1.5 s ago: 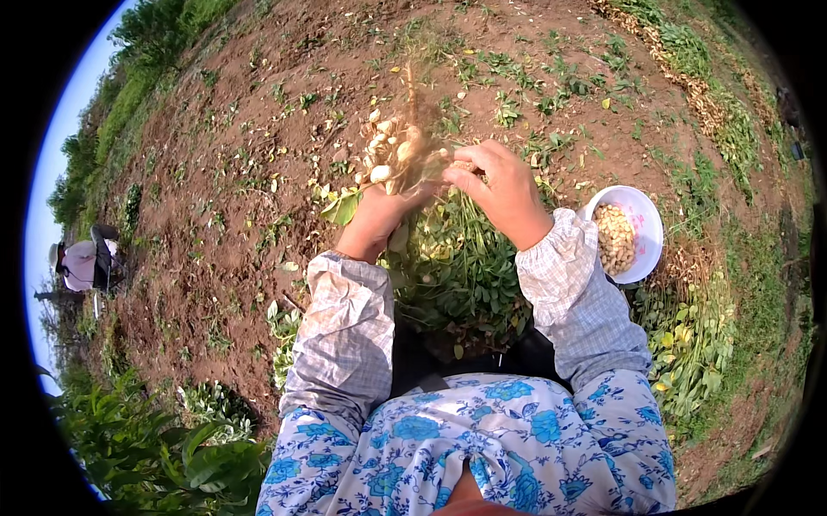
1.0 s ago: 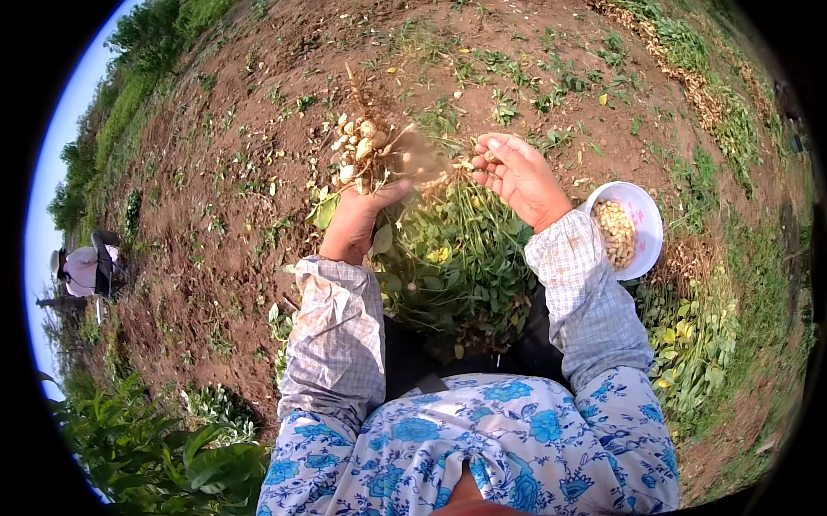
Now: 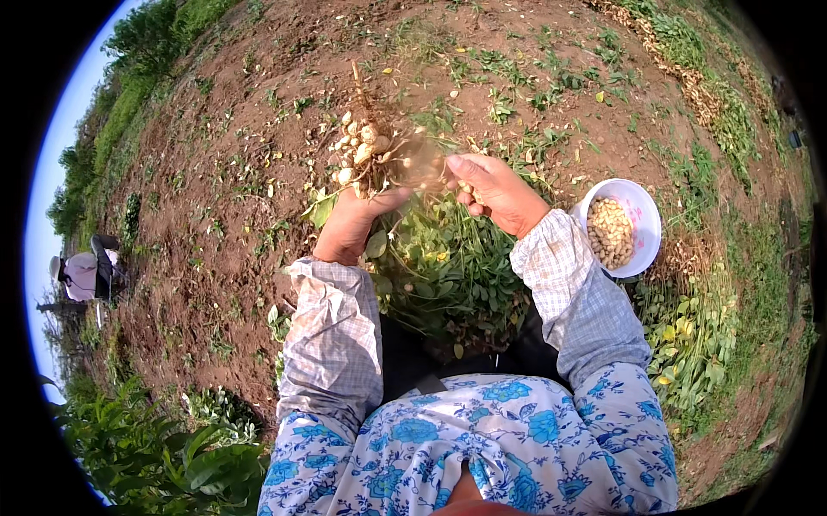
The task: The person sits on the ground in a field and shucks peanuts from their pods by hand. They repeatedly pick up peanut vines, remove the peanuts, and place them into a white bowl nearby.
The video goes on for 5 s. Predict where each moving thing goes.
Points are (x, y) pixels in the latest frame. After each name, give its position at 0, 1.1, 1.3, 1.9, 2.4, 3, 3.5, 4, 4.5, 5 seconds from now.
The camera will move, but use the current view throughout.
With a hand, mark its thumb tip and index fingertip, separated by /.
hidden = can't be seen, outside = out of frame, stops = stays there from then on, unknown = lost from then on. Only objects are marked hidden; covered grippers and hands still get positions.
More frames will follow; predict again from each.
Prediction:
uprooted peanut vine with pods: (372, 173) (364, 178) (347, 179) (349, 189) (369, 151) (361, 165) (381, 171) (380, 170) (376, 167) (392, 172)
left hand: (408, 191)/(403, 166) (400, 191)/(397, 168) (379, 188)/(378, 176) (363, 192)/(383, 179) (390, 164)/(388, 148) (391, 163)/(379, 156) (395, 176)/(379, 159) (402, 177)/(384, 164) (409, 171)/(393, 160) (416, 185)/(395, 162)
right hand: (452, 157)/(444, 175) (441, 189)/(435, 196) (553, 147)/(544, 153) (402, 241)/(399, 186) (423, 204)/(421, 177) (418, 178)/(426, 165) (388, 284)/(398, 276) (404, 188)/(417, 181) (436, 166)/(432, 173) (421, 181)/(435, 167)

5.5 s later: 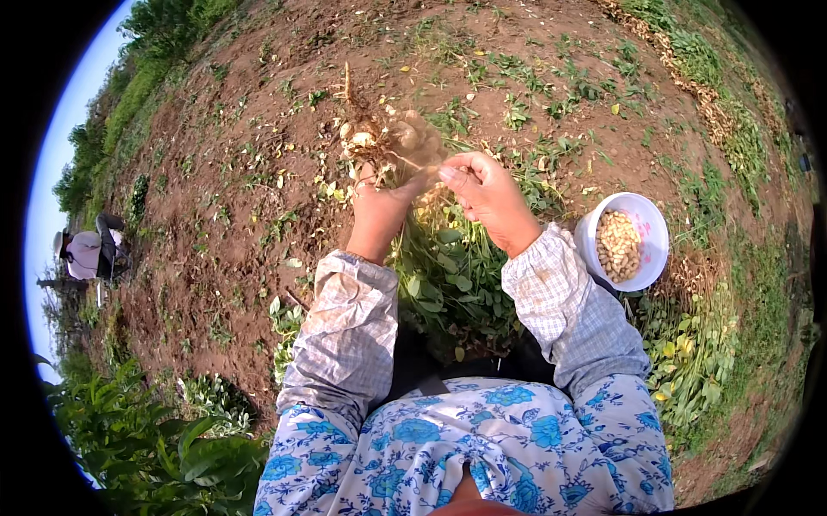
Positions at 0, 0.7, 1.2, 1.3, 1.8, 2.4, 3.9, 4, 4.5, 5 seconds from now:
uprooted peanut vine with pods: (392, 165) (399, 169) (397, 169) (370, 170) (379, 172) (409, 169) (377, 177) (388, 172) (375, 167) (365, 163)
left hand: (424, 178)/(416, 164) (423, 183)/(413, 165) (423, 180)/(414, 168) (400, 178)/(395, 168) (413, 182)/(408, 160) (423, 191)/(400, 164) (392, 174)/(398, 177) (402, 176)/(405, 173) (393, 164)/(398, 160) (395, 160)/(394, 149)
right hand: (444, 171)/(446, 169) (435, 199)/(440, 190) (501, 201)/(508, 197) (588, 170)/(585, 174) (570, 177)/(567, 166) (437, 194)/(451, 179) (453, 165)/(437, 173) (437, 178)/(431, 172) (433, 200)/(435, 209) (419, 240)/(427, 238)

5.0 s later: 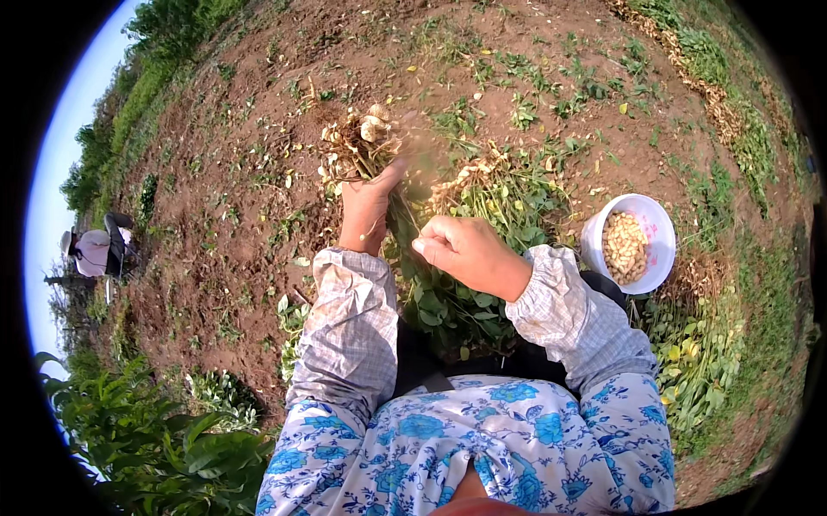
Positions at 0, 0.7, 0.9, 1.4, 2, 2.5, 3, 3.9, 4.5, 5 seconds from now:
uprooted peanut vine with pods: (371, 165) (425, 181) (432, 183) (439, 196) (373, 183) (407, 166) (400, 178) (402, 180) (412, 176) (416, 178)
left hand: (401, 162)/(400, 151) (442, 200)/(428, 179) (445, 207)/(437, 176) (439, 222)/(440, 191) (393, 202)/(391, 184) (422, 175)/(419, 159) (412, 179)/(393, 157) (401, 173)/(369, 156) (410, 180)/(377, 159) (421, 177)/(378, 154)
right hand: (424, 243)/(432, 241) (450, 179)/(458, 158) (458, 177)/(466, 164) (471, 185)/(474, 172) (597, 201)/(607, 185) (418, 227)/(423, 200) (458, 184)/(465, 171) (468, 182)/(457, 183) (430, 201)/(440, 181) (431, 207)/(432, 209)

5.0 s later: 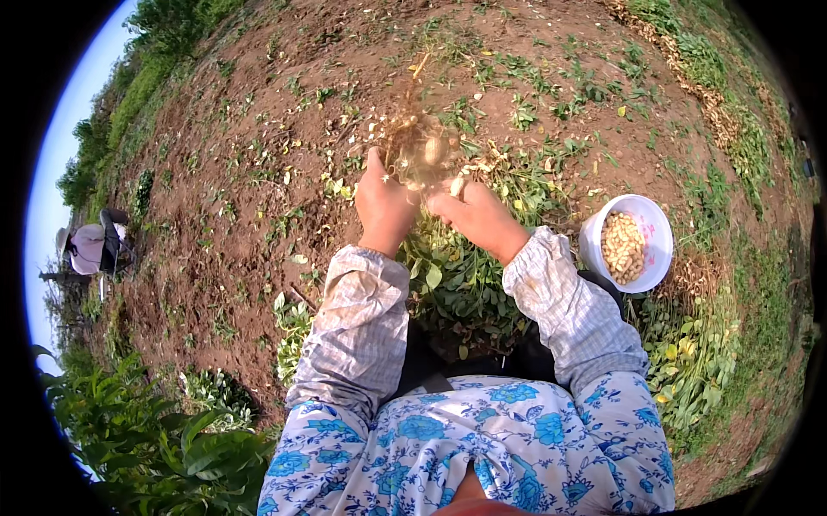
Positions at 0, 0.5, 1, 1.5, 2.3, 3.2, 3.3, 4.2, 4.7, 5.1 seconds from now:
uprooted peanut vine with pods: (419, 174) (403, 179) (389, 186) (419, 182) (416, 188) (410, 190) (410, 190) (462, 193) (403, 185) (421, 185)
left hand: (423, 173)/(380, 150) (398, 175)/(373, 158) (410, 173)/(400, 157) (435, 187)/(434, 170) (432, 190)/(429, 170) (429, 200)/(438, 178) (431, 198)/(441, 176) (450, 193)/(437, 161) (406, 182)/(407, 172) (436, 184)/(435, 166)
right hand: (434, 202)/(435, 205) (406, 312)/(401, 309) (633, 235)/(642, 226) (447, 174)/(454, 150) (523, 119)/(526, 115) (457, 171)/(450, 167) (456, 174)/(450, 170) (481, 221)/(485, 214) (615, 221)/(623, 210) (454, 189)/(460, 160)

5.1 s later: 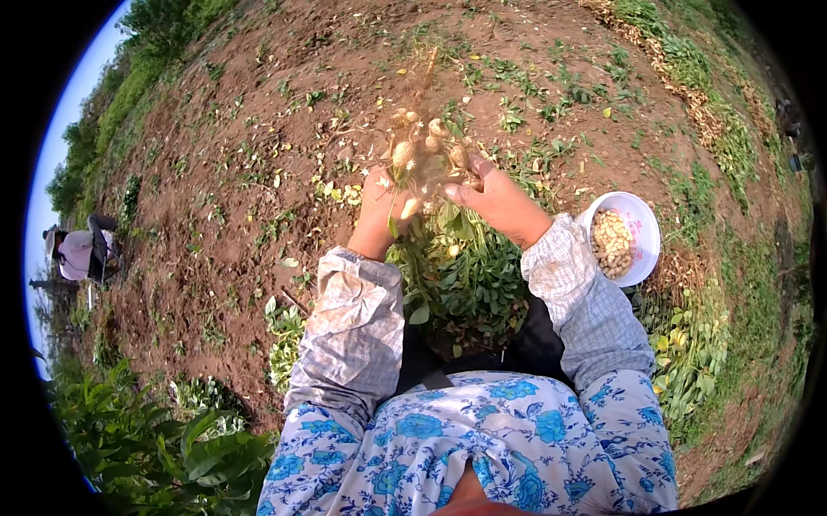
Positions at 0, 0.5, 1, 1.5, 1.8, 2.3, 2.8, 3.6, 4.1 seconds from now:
uprooted peanut vine with pods: (419, 183) (410, 174) (415, 166) (389, 170) (398, 178) (416, 167) (459, 176) (436, 186) (428, 173)
left hand: (433, 182)/(432, 165) (428, 189)/(433, 173) (437, 175)/(428, 158) (392, 149)/(379, 137) (404, 160)/(387, 143) (413, 162)/(364, 142) (440, 178)/(420, 151) (459, 193)/(452, 158) (444, 183)/(450, 170)
right hand: (451, 187)/(454, 159) (446, 201)/(441, 187) (460, 204)/(459, 199) (486, 200)/(482, 203) (452, 208)/(438, 214) (435, 344)/(436, 350) (511, 205)/(491, 213) (626, 219)/(635, 208) (431, 245)/(429, 211)

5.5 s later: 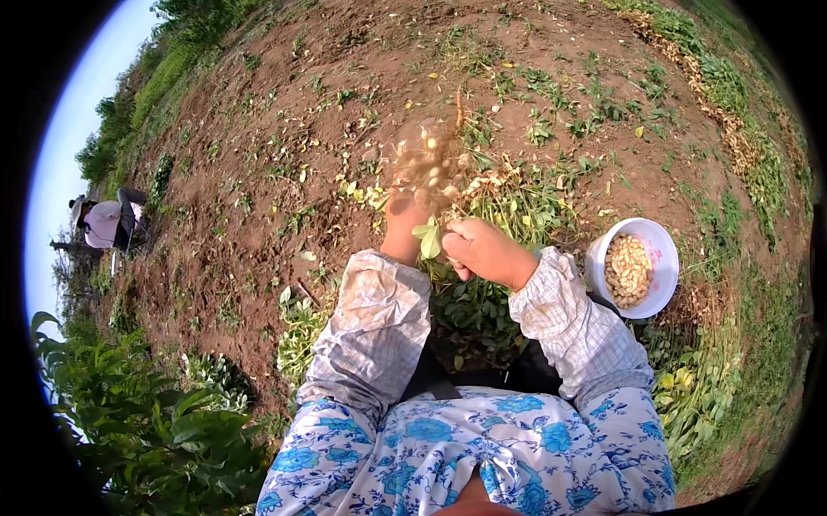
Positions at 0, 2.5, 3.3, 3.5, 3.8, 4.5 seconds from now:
uprooted peanut vine with pods: (434, 196) (408, 202) (423, 180) stops
left hand: (435, 203)/(427, 193) (444, 212)/(430, 158) (441, 183)/(411, 147) (428, 190)/(414, 166) (417, 180)/(395, 169) (435, 180)/(391, 160)
right hand: (440, 247)/(450, 261) (656, 235)/(652, 237) (464, 168)/(469, 163) (523, 131)/(520, 133) (475, 164)/(467, 172) (472, 174)/(460, 180)

